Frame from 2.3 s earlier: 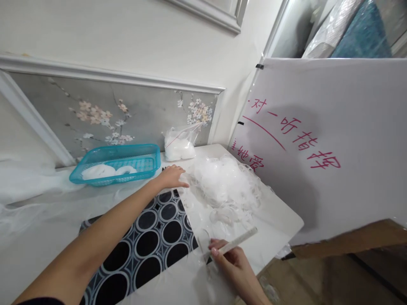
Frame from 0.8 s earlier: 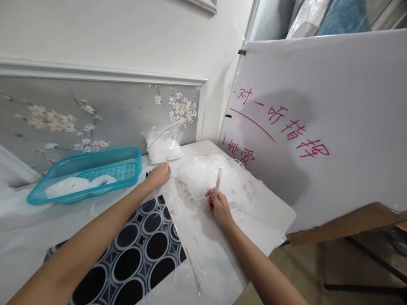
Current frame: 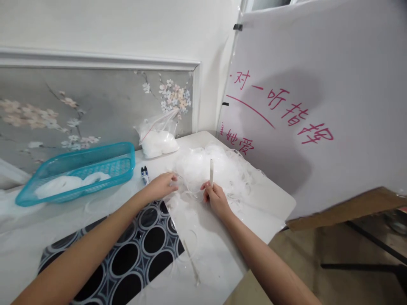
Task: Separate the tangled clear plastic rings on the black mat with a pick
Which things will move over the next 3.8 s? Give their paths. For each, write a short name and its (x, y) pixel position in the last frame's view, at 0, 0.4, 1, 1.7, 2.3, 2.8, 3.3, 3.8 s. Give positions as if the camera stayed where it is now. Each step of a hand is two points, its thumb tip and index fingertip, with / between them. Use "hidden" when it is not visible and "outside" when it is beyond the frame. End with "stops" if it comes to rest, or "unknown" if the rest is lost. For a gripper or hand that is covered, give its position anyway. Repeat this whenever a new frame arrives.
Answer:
white pick with black tip: (211, 177) (211, 176) (209, 177) (225, 193) (149, 220) (147, 231) (164, 184) (163, 222)
left hand: (177, 188)/(176, 183) (181, 189)/(179, 187) (205, 154)/(208, 153) outside/(145, 292) outside/(131, 269) (131, 302)/(129, 268) (122, 296)/(130, 268) (154, 284)/(154, 246)
right hand: (206, 182)/(201, 191) (205, 182)/(200, 191) (205, 182)/(200, 191) (216, 198)/(206, 199) (123, 243)/(127, 245) (127, 244)/(125, 247) (146, 184)/(145, 182) (150, 229)/(149, 233)

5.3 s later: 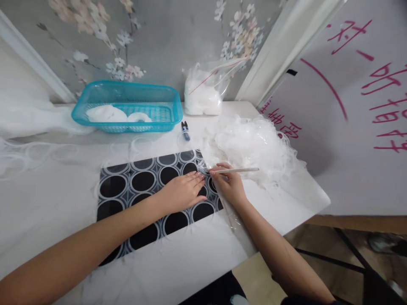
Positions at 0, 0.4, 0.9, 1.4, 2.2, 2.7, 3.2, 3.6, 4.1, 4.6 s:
white pick with black tip: (233, 170) (222, 184) (270, 140) (129, 205) (152, 220) (215, 155) (219, 142) (222, 133) (120, 215) (124, 206)
sheet of linked clear plastic rings: (159, 195) (159, 195) (159, 195) (159, 195) (159, 195) (163, 197) (158, 192) (155, 182) (154, 190) (154, 190)
left hand: (206, 198)/(205, 181) (205, 198)/(204, 181) (149, 257)/(160, 221) (108, 273)/(111, 257) (91, 243)/(98, 242) (110, 177)/(107, 170) (93, 161)/(86, 163) (90, 163)/(85, 156) (95, 265)/(106, 246) (98, 269)/(108, 250)
right hand: (212, 171)/(208, 172) (209, 179)/(202, 177) (255, 141)/(253, 143) (97, 228)/(95, 228) (129, 235)/(131, 233) (198, 155)/(208, 162) unknown

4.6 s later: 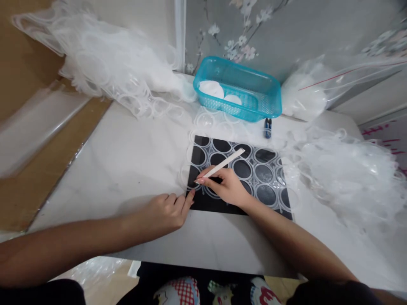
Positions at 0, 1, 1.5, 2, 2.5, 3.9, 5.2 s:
white pick with black tip: (220, 165) (227, 194) (329, 129) (256, 197) (258, 197) (273, 201) (317, 194)
left hand: (183, 201)/(193, 192) (186, 202)/(193, 191) (194, 205)/(196, 194) (207, 213)/(213, 197) (208, 213)/(214, 197) (231, 209)/(237, 199) (239, 214)/(243, 200)
right hand: (199, 180)/(197, 181) (202, 192)/(197, 194) (280, 121)/(267, 119) (227, 195)/(221, 194) (229, 196)/(222, 194) (253, 199)/(246, 200) (298, 185)/(286, 186)

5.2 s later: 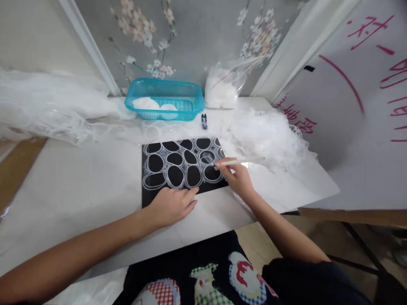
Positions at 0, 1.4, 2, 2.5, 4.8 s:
white pick with black tip: (235, 162) (230, 191) (260, 165) (254, 166) hidden
left hand: (194, 200)/(197, 188) (208, 193)/(209, 181) (221, 196)/(226, 181) (226, 191)/(226, 175) unknown
right hand: (222, 160)/(218, 164) (216, 182)/(209, 182) (238, 168)/(233, 171) (237, 167)/(233, 171) unknown

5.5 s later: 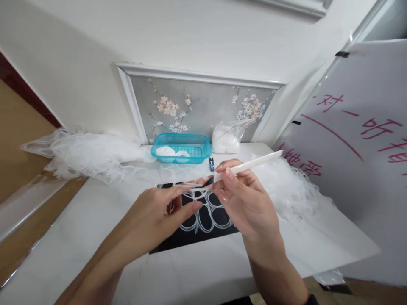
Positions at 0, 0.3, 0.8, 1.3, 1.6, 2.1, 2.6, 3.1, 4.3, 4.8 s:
white pick with black tip: (244, 167) (238, 171) (216, 185) (217, 180) (220, 171) (221, 171) (225, 173) (223, 173) (223, 176) (220, 178)
small bunch of clear plastic rings: (193, 189) (185, 188) (163, 202) (177, 212) (182, 207) (188, 204) (190, 205) (190, 204) (195, 207) (197, 209)
left hand: (196, 205)/(194, 199) (183, 199)/(190, 171) (165, 183)/(174, 186) (194, 233)/(201, 240) (198, 237)/(196, 249) (199, 240)/(180, 257) (203, 242)/(179, 259) (205, 243)/(192, 251) (210, 247)/(201, 237) (213, 249)/(191, 252)
right hand: (224, 170)/(220, 174) (216, 177)/(210, 182) (185, 212)/(178, 222) (184, 207)/(183, 210) (201, 181)/(198, 186) (213, 172)/(207, 178) (211, 176)/(205, 182) (209, 176)/(203, 182) (208, 179)/(201, 185) (203, 182)/(198, 190)

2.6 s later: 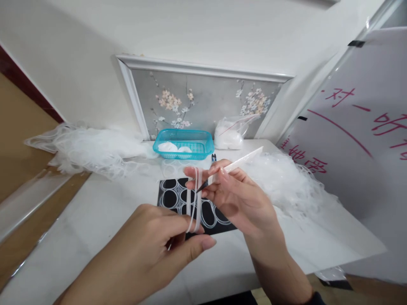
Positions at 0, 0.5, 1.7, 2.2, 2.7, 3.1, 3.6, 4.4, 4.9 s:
white pick with black tip: (231, 167) (230, 167) (230, 170) (227, 172) (221, 174) (221, 174) (236, 167) (239, 170) (230, 178)
small bunch of clear plastic rings: (194, 200) (195, 199) (199, 202) (201, 204) (200, 205) (200, 207) (195, 190) (196, 188) (182, 181)
left hand: (208, 238)/(183, 254) (210, 238)/(195, 246) (214, 243)/(205, 232) (218, 245)/(195, 247) (218, 248)/(202, 244) (218, 251)/(203, 243) (196, 219)/(171, 234) (196, 207)/(195, 199) (189, 191)/(182, 160)
right hand: (217, 170)/(210, 176) (215, 170)/(208, 177) (215, 173)/(207, 180) (209, 176)/(203, 184) (206, 179)/(200, 183) (204, 180)/(199, 185) (220, 169)/(214, 172) (225, 170)/(220, 176) (207, 194)/(200, 197)

